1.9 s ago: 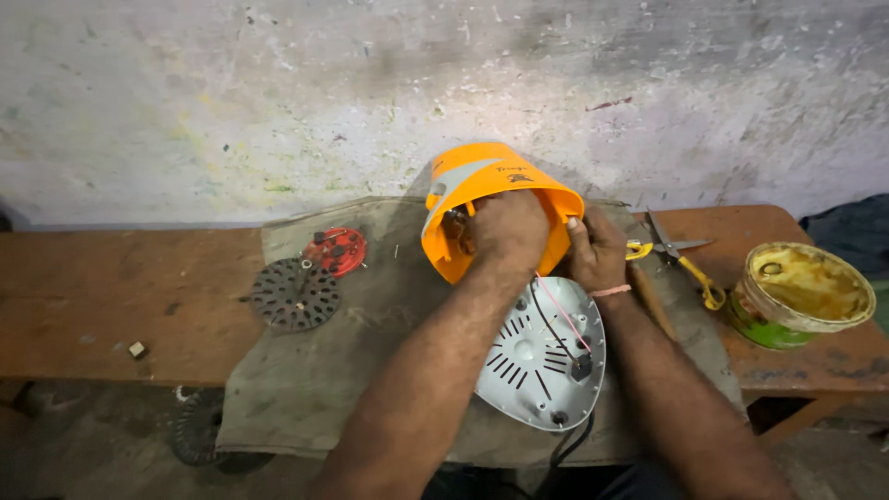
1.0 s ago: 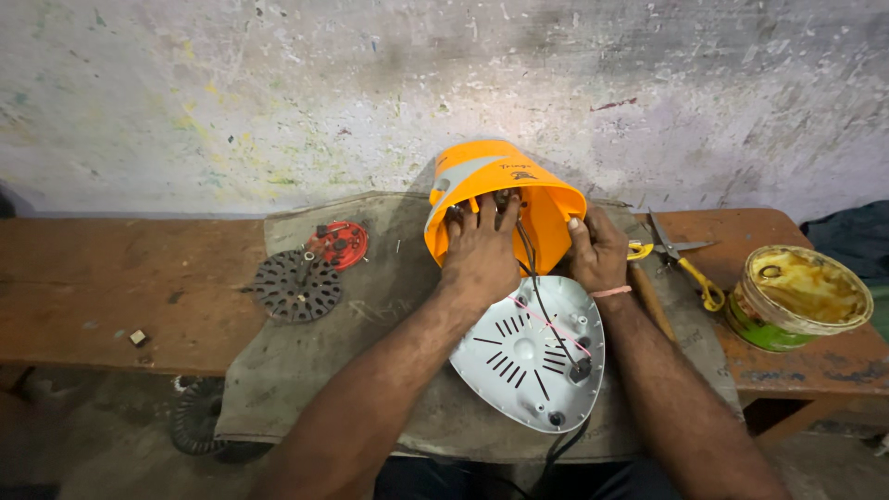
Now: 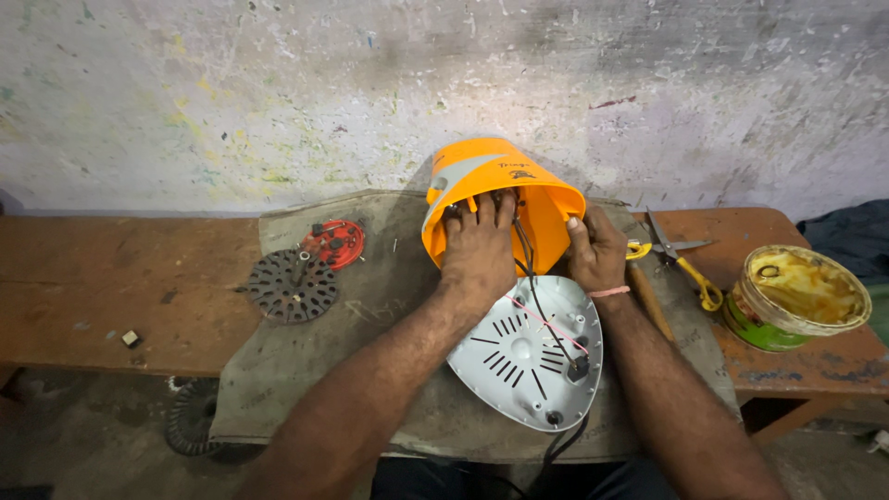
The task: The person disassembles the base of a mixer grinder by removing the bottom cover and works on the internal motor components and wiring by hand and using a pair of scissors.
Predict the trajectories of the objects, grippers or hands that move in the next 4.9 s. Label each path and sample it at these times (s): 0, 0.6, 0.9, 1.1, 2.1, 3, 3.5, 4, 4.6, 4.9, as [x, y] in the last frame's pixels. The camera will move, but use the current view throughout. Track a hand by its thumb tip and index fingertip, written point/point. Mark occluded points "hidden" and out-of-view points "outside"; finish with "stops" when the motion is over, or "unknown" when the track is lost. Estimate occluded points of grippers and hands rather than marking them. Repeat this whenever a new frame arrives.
left hand: [502, 249]/[502, 188] [524, 244]/[493, 177] [523, 228]/[495, 181] [517, 222]/[489, 183] [504, 205]/[479, 178] [502, 199]/[486, 178] [507, 192]/[488, 175] [505, 200]/[483, 177] [503, 197]/[489, 179] [512, 197]/[496, 180]

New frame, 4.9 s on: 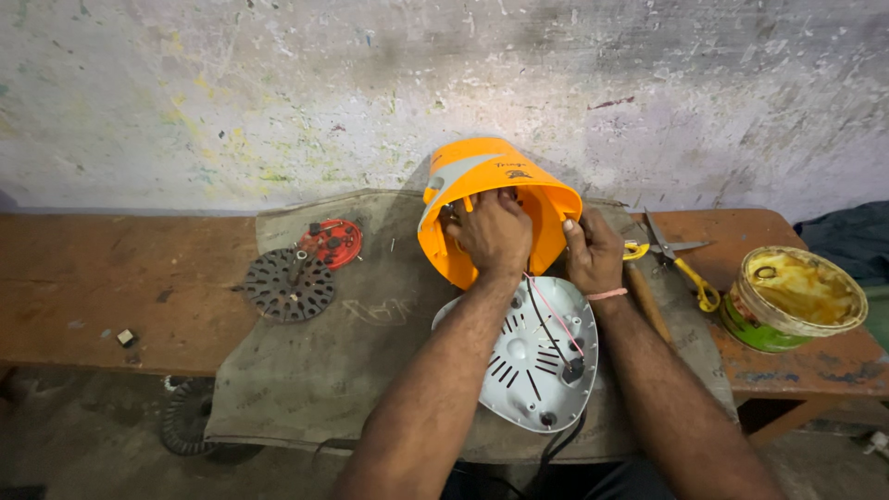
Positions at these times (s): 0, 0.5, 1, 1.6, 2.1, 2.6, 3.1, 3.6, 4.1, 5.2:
left hand: [510, 198]/[494, 181] [508, 188]/[491, 176] [497, 211]/[498, 178] [502, 243]/[495, 194] [506, 239]/[485, 191] [502, 248]/[485, 192] [505, 254]/[483, 193] [502, 255]/[483, 193] [500, 257]/[481, 196] [500, 254]/[486, 202]
right hand: [568, 221]/[569, 215] [567, 222]/[568, 214] [569, 224]/[570, 219] [534, 232]/[537, 217] [507, 200]/[506, 200] [499, 200]/[514, 185] [500, 200]/[514, 197] [512, 201]/[514, 200] [509, 199]/[511, 196] [508, 204]/[505, 199]

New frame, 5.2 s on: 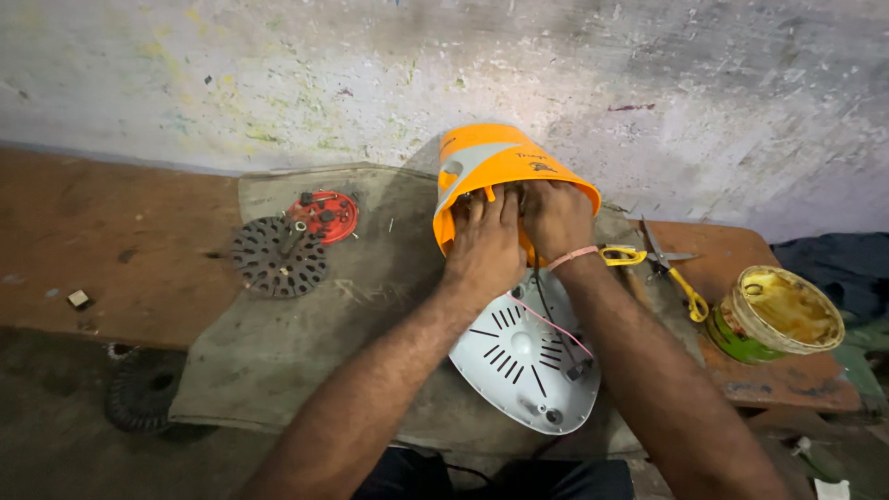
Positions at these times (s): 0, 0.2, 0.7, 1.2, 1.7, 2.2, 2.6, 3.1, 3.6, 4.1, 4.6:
left hand: [515, 243]/[508, 188] [515, 243]/[505, 188] [517, 252]/[505, 191] [516, 255]/[504, 191] [518, 258]/[508, 194] [518, 257]/[507, 196] stops
right hand: [528, 193]/[525, 187] [531, 189]/[529, 188] [526, 189]/[535, 182] [529, 190]/[527, 184] [518, 189]/[529, 188] [517, 192]/[530, 192] [513, 191]/[523, 196] [514, 188]/[522, 181] [528, 189]/[532, 188] [519, 185]/[515, 179] [524, 176]/[517, 171]

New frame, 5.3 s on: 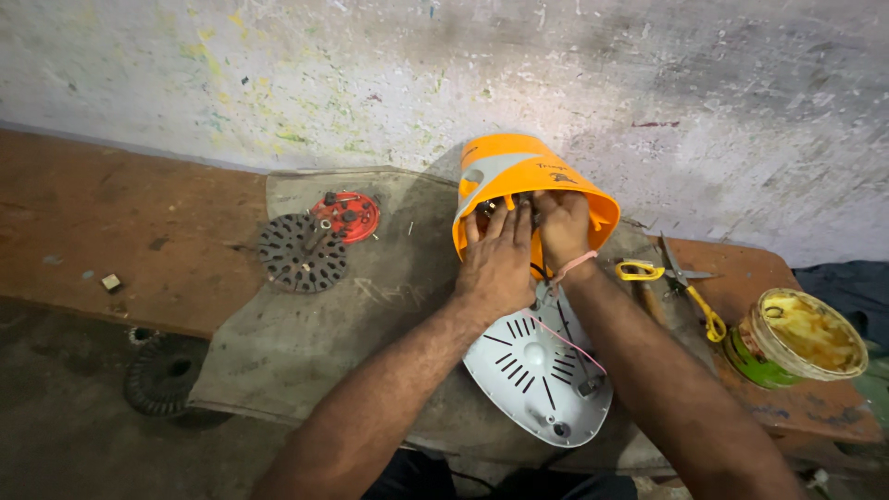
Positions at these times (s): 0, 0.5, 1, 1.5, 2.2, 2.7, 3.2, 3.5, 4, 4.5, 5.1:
left hand: [529, 271]/[521, 204] [527, 272]/[523, 204] [525, 270]/[520, 204] [526, 267]/[520, 202] [533, 261]/[522, 204] [529, 259]/[524, 197] [525, 263]/[518, 201] [527, 260]/[523, 206] [529, 270]/[532, 224] [525, 263]/[518, 215] [526, 264]/[521, 224]
right hand: [536, 189]/[530, 175] [555, 195]/[554, 183] [534, 196]/[537, 192] [536, 200]/[544, 194] [539, 206]/[539, 198] [533, 210]/[532, 201] [535, 227]/[522, 196] [537, 231]/[528, 197] [543, 218]/[542, 196] [528, 223]/[519, 200] [530, 231]/[519, 212]

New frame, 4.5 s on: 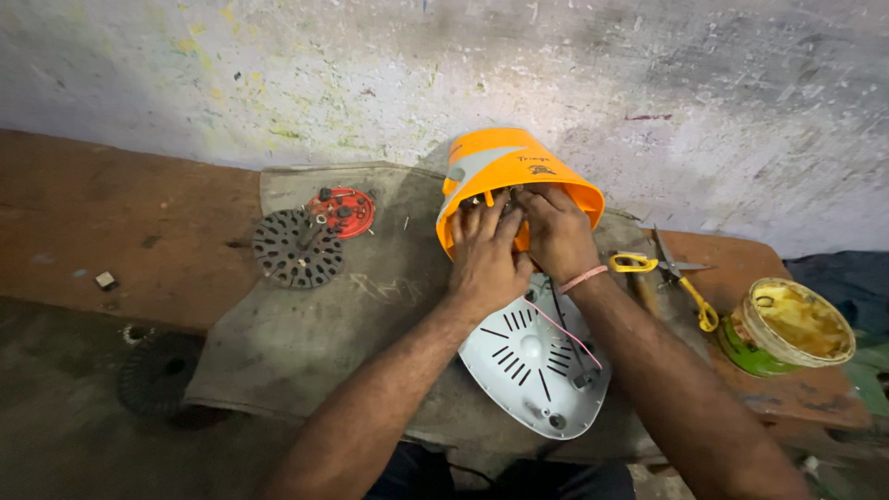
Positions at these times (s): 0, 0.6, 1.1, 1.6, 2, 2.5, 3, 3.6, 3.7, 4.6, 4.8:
left hand: [523, 256]/[515, 208] [524, 257]/[518, 217] [527, 260]/[525, 222] [527, 264]/[523, 228] [527, 265]/[526, 226] [528, 265]/[523, 224] [530, 261]/[526, 224] [534, 264]/[529, 206] [541, 263]/[527, 200] [539, 245]/[520, 188] [543, 259]/[520, 190]
right hand: [526, 216]/[517, 194] [527, 225]/[517, 206] [547, 221]/[532, 204] [524, 192]/[520, 178] [528, 196]/[522, 185] [528, 182]/[527, 184] [549, 191]/[547, 183] [543, 178]/[540, 171] [544, 178]/[544, 171] [545, 178]/[547, 174] [537, 176]/[538, 162]

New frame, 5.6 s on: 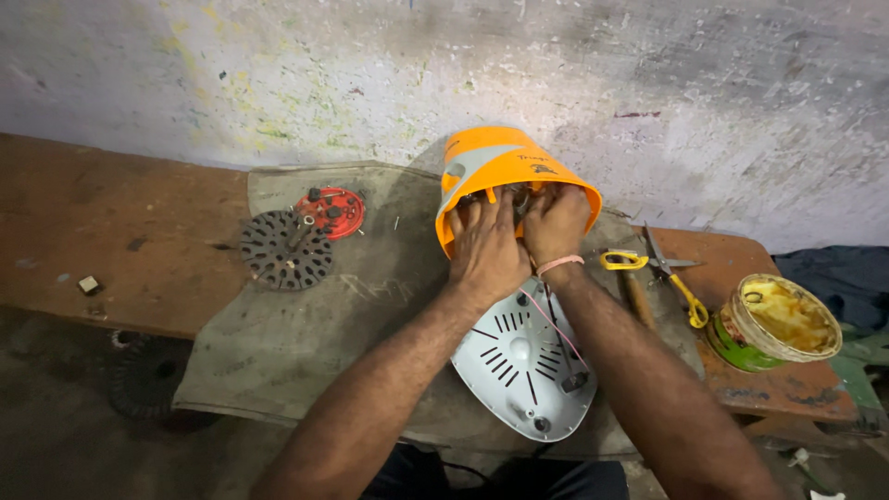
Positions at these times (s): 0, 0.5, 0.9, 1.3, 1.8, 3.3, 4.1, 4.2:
left hand: [519, 245]/[501, 186] [524, 245]/[504, 178] [521, 250]/[505, 174] [517, 237]/[504, 177] [523, 251]/[508, 183] [518, 240]/[503, 181] [526, 223]/[508, 184] [526, 220]/[511, 177]
right hand: [545, 192]/[545, 187] [536, 207]/[540, 203] [558, 198]/[563, 188] [564, 179]/[550, 164] [539, 209]/[549, 188] [573, 192]/[580, 175] [592, 181]/[580, 167] [592, 183]/[579, 167]

